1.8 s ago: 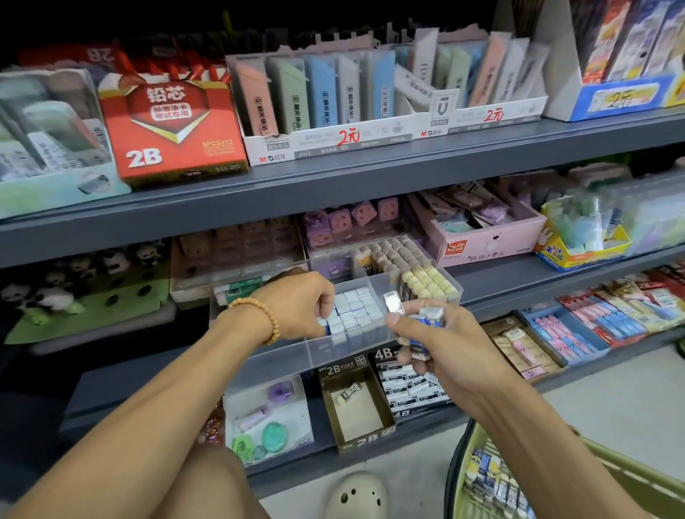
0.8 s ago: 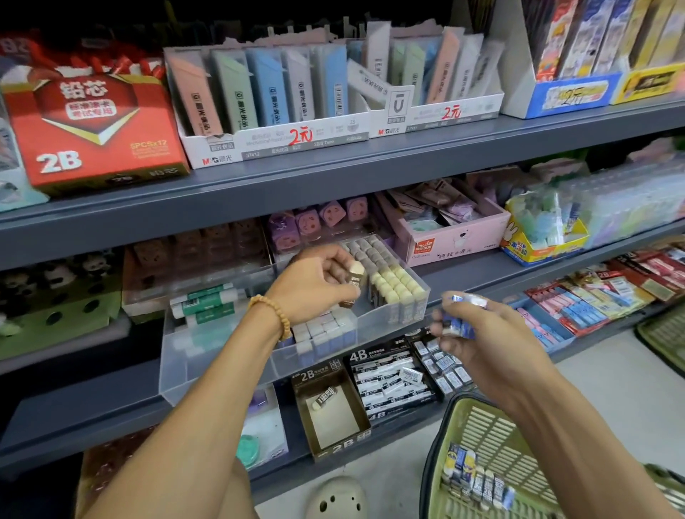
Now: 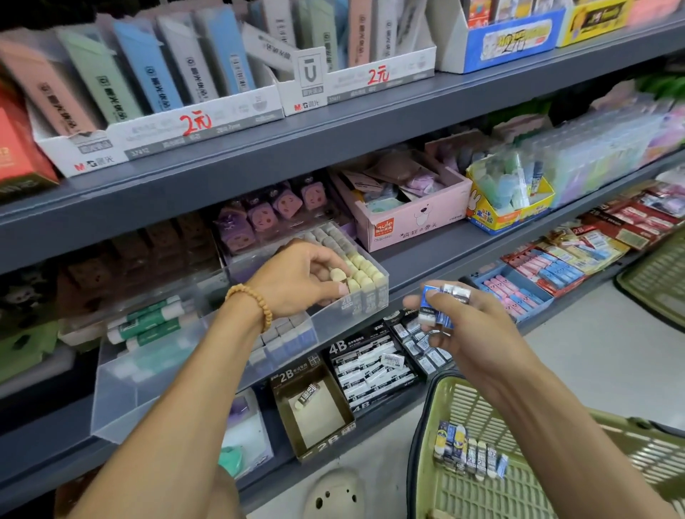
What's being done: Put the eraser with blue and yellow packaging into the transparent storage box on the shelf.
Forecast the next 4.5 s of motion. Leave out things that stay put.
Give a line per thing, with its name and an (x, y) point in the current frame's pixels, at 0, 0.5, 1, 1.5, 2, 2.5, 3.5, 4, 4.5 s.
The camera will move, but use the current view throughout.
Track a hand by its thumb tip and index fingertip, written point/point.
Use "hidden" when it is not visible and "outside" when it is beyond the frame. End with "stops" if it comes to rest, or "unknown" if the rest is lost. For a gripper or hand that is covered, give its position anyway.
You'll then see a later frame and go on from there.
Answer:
white eraser in blue sleeve: hidden hidden hidden hidden hidden (447, 298) (404, 297) (294, 276) (229, 340)
bunch of blue-and-white erasers: (439, 306) (448, 306) (451, 308) (455, 309) (458, 309) (456, 309) (439, 289) (372, 298) (344, 328)
left hand: (349, 289)/(354, 278) (348, 285)/(366, 284) (347, 283)/(361, 284) (342, 273)/(358, 282) (335, 261)/(349, 256) (351, 272)/(361, 261) (359, 272)/(365, 279) (285, 286)/(287, 269) (231, 339)/(233, 323)
right hand: (425, 292)/(417, 291) (433, 291)/(426, 289) (437, 292)/(431, 290) (442, 296)/(435, 291) (446, 297)/(438, 291) (444, 296)/(437, 289) (404, 289)/(400, 285) (358, 251)/(342, 278) (316, 293)/(305, 319)

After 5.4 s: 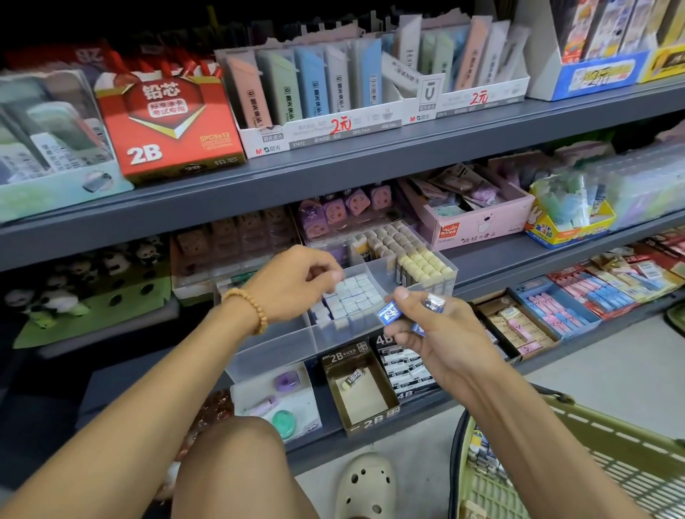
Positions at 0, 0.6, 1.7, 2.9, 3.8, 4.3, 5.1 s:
white eraser in blue sleeve: (391, 312) (321, 284) (327, 305) hidden hidden hidden hidden
bunch of blue-and-white erasers: (428, 310) (415, 318) (416, 314) (394, 299) (355, 273) stops
left hand: (342, 277)/(343, 285) (310, 279)/(323, 275) (325, 297)/(331, 297) (390, 310)/(392, 298) (359, 270)/(357, 270) (424, 284)/(424, 296) (472, 407)/(464, 410)
right hand: (393, 288)/(384, 303) (401, 268)/(375, 298) (404, 313)/(402, 300) (397, 306)/(401, 296) (507, 344)/(499, 340) (561, 371)/(546, 363) (571, 482)/(562, 487)

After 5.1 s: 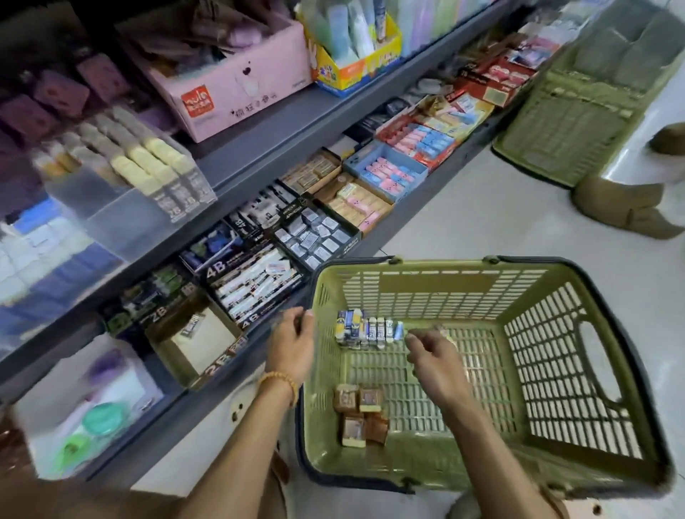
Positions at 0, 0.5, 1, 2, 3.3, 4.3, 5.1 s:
cream eraser in dark 2B sleeve: hidden hidden hidden hidden (195, 223) (106, 178) hidden
white eraser in blue sleeve: hidden hidden hidden hidden (200, 197) (165, 132) (89, 122)
eraser in blue and yellow packaging: hidden hidden hidden hidden (246, 193) (210, 127) (142, 114)
eraser in blue and yellow packaging: hidden hidden hidden hidden (276, 185) (237, 120) (169, 104)
left hand: (309, 309)/(308, 313) (316, 306)/(303, 313) (321, 303)/(297, 302) (323, 305)/(296, 304) (210, 243)/(191, 219) (121, 181)/(101, 165) (105, 133)/(102, 115)
right hand: (407, 336)/(402, 342) (336, 314)/(354, 336) (332, 314)/(350, 332) (340, 323)/(362, 326) (194, 228)/(194, 211) (161, 159)/(176, 157) (88, 165)/(103, 152)

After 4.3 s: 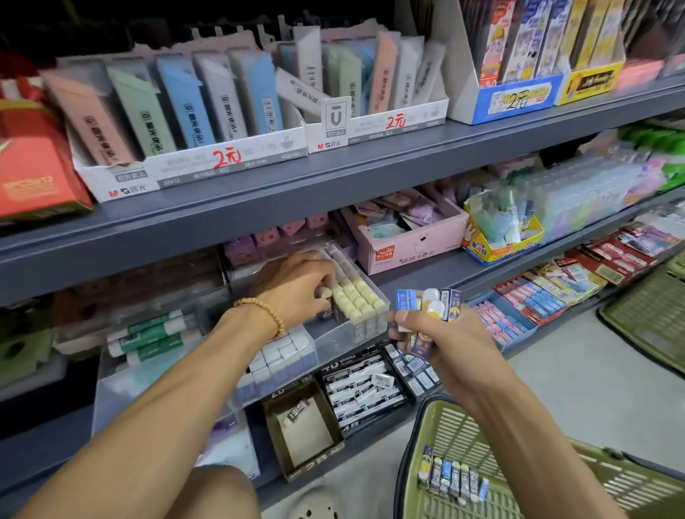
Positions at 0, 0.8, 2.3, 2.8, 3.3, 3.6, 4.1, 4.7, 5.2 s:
white eraser in blue sleeve: (406, 303) (365, 288) (280, 329) (276, 324) stops
white eraser in blue sleeve: hidden hidden (356, 324) (348, 329) (310, 332) (277, 334) (288, 333) stops
cream eraser in dark 2B sleeve: hidden hidden (367, 328) (362, 336) (338, 330) (352, 332) (355, 337) (337, 339) (307, 297)
eraser in blue and yellow packaging: (431, 304) (392, 286) (382, 309) (377, 314) (354, 308) (368, 309) (373, 315) (362, 317) (393, 318)
eraser in blue and yellow packaging: (454, 306) (413, 286) (410, 307) (407, 312) (383, 303) (398, 306) (403, 312) (393, 312) (422, 315)
left hand: (329, 300)/(328, 293) (363, 291)/(368, 282) (280, 316)/(280, 323) (292, 325)/(288, 318) (300, 338)/(300, 318) (277, 342)/(260, 339) (285, 325)/(273, 337) (327, 339)/(324, 303) (309, 300)/(298, 280)
right hand: (396, 319)/(394, 310) (351, 311)/(354, 299) (359, 311)/(352, 310) (354, 317)/(349, 312) (324, 321)/(324, 309) (344, 319)/(342, 311) (349, 326)/(342, 312) (330, 331)/(335, 315) (369, 324)/(370, 321)

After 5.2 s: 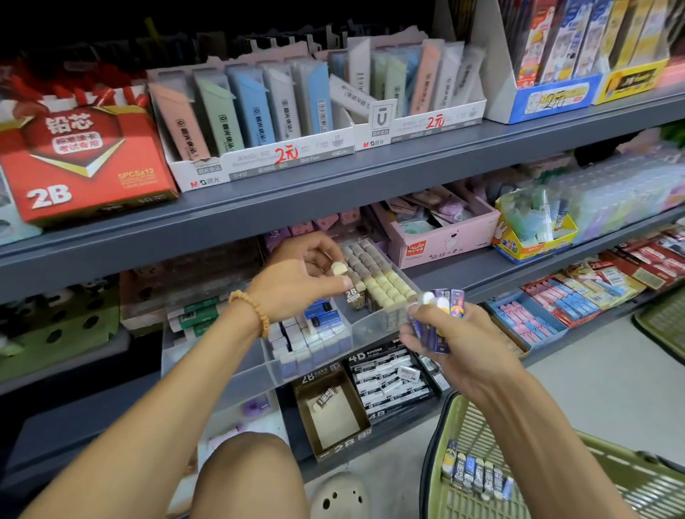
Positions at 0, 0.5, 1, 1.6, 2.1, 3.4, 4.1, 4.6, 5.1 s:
cream eraser in dark 2B sleeve: (347, 284) (362, 294) (366, 297) hidden hidden hidden hidden hidden hidden
white eraser in blue sleeve: (416, 321) (427, 325) (421, 324) (381, 317) (318, 329) hidden (335, 328) stops
eraser in blue and yellow packaging: (428, 306) (444, 314) (441, 316) (399, 307) (423, 328) (367, 306) (326, 259) (330, 267) (331, 269)
eraser in blue and yellow packaging: hidden hidden hidden hidden hidden (397, 294) (419, 302) (409, 289) (401, 281)
eraser in blue and yellow packaging: hidden hidden hidden hidden hidden (404, 307) (433, 311) (424, 303) (421, 297)
eraser in blue and yellow packaging: (456, 304) (476, 314) (473, 316) (435, 298) (456, 315) (419, 293) (448, 284) (439, 285) (436, 290)
left hand: (349, 287)/(340, 267) (366, 297)/(361, 286) (373, 306)/(364, 288) (374, 338)/(387, 301) (315, 340)/(302, 327) (371, 325)/(378, 290) (326, 257)/(329, 245) (331, 273)/(333, 262) (336, 277)/(333, 262)
right hand: (405, 310)/(405, 308) (421, 313)/(432, 312) (420, 315)/(425, 313) (377, 310)/(383, 308) (403, 311)/(406, 314) (368, 299)/(367, 291) (414, 269)/(401, 286) (400, 283)/(398, 291) (393, 293)/(398, 291)

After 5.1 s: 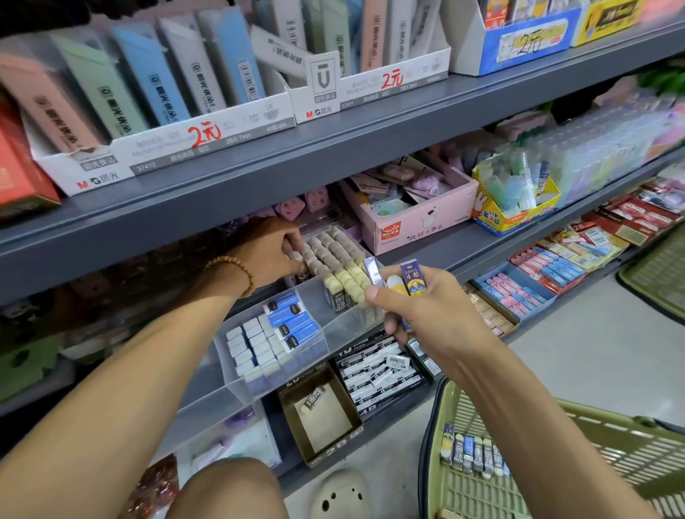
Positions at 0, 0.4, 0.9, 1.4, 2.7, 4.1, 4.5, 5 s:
eraser in blue and yellow packaging: (372, 273) (359, 280) (335, 270) (329, 276) (285, 256) (293, 268) (293, 270) hidden
eraser in blue and yellow packaging: (397, 288) (390, 280) (384, 290) (366, 292) (362, 288) (362, 277) (347, 277) (315, 264)
eraser in blue and yellow packaging: (413, 278) (403, 270) (398, 260) (374, 256) (410, 261) (414, 270) (398, 272) (373, 260)
left hand: (305, 273)/(298, 257) (350, 271)/(349, 275) (330, 270)/(334, 264) (330, 293)/(335, 280) (283, 264)/(287, 241) (292, 267)/(284, 257) (301, 247)/(291, 245) (321, 276)/(339, 253)
right hand: (365, 288)/(371, 283) (353, 296)/(364, 277) (359, 255)/(355, 270) (334, 257)/(332, 268) (374, 255)/(372, 268) (378, 270)/(373, 272) (362, 279)/(359, 273) (340, 254)/(339, 264)

